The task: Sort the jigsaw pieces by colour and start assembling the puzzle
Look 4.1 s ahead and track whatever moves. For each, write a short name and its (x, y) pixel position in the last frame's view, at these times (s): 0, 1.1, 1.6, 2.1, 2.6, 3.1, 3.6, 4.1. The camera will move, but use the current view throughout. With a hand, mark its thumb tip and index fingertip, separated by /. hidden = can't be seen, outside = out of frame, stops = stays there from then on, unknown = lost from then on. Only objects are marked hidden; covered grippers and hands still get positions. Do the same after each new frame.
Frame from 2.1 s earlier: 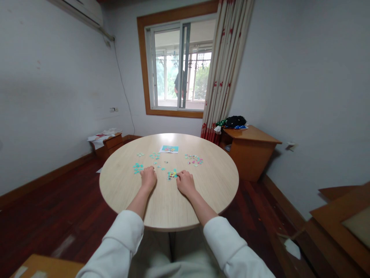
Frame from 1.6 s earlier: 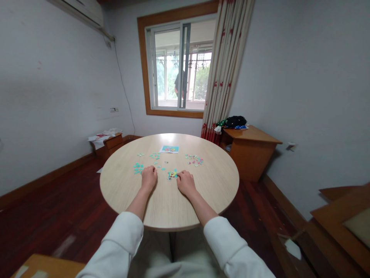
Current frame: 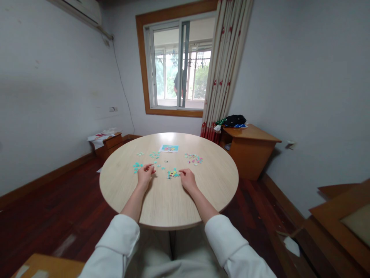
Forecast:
small teal jigsaw piece: (153, 165) (159, 168) (158, 168) (159, 168) (161, 169) stops
left hand: (155, 164)/(153, 165) (161, 169)/(159, 169) (161, 169)/(158, 169) (162, 169)/(158, 169) (159, 171)/(161, 169) (161, 173)/(159, 171) (161, 170)/(158, 171) (162, 172)/(163, 170)

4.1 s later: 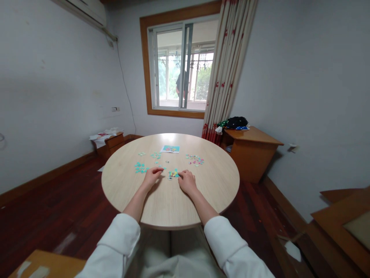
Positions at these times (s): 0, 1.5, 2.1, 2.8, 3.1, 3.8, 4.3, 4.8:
small teal jigsaw piece: (164, 170) (167, 176) stops
left hand: (164, 172)/(164, 170) (166, 177)/(166, 178) (167, 177)/(167, 178) (168, 180)/(169, 178) (166, 180)/(169, 177) (167, 178)/(168, 178) (167, 179)/(169, 178) (160, 176)/(166, 175)

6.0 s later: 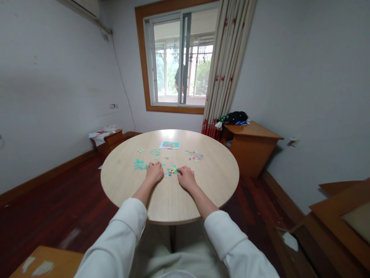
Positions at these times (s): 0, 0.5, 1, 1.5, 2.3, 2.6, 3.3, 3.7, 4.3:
left hand: (160, 167)/(162, 168) (154, 167)/(157, 165) (159, 168)/(159, 168) (159, 169)/(160, 168) (160, 165)/(159, 166) (157, 163)/(157, 165) (153, 162)/(153, 161) (154, 164)/(155, 161) (156, 164)/(157, 160)

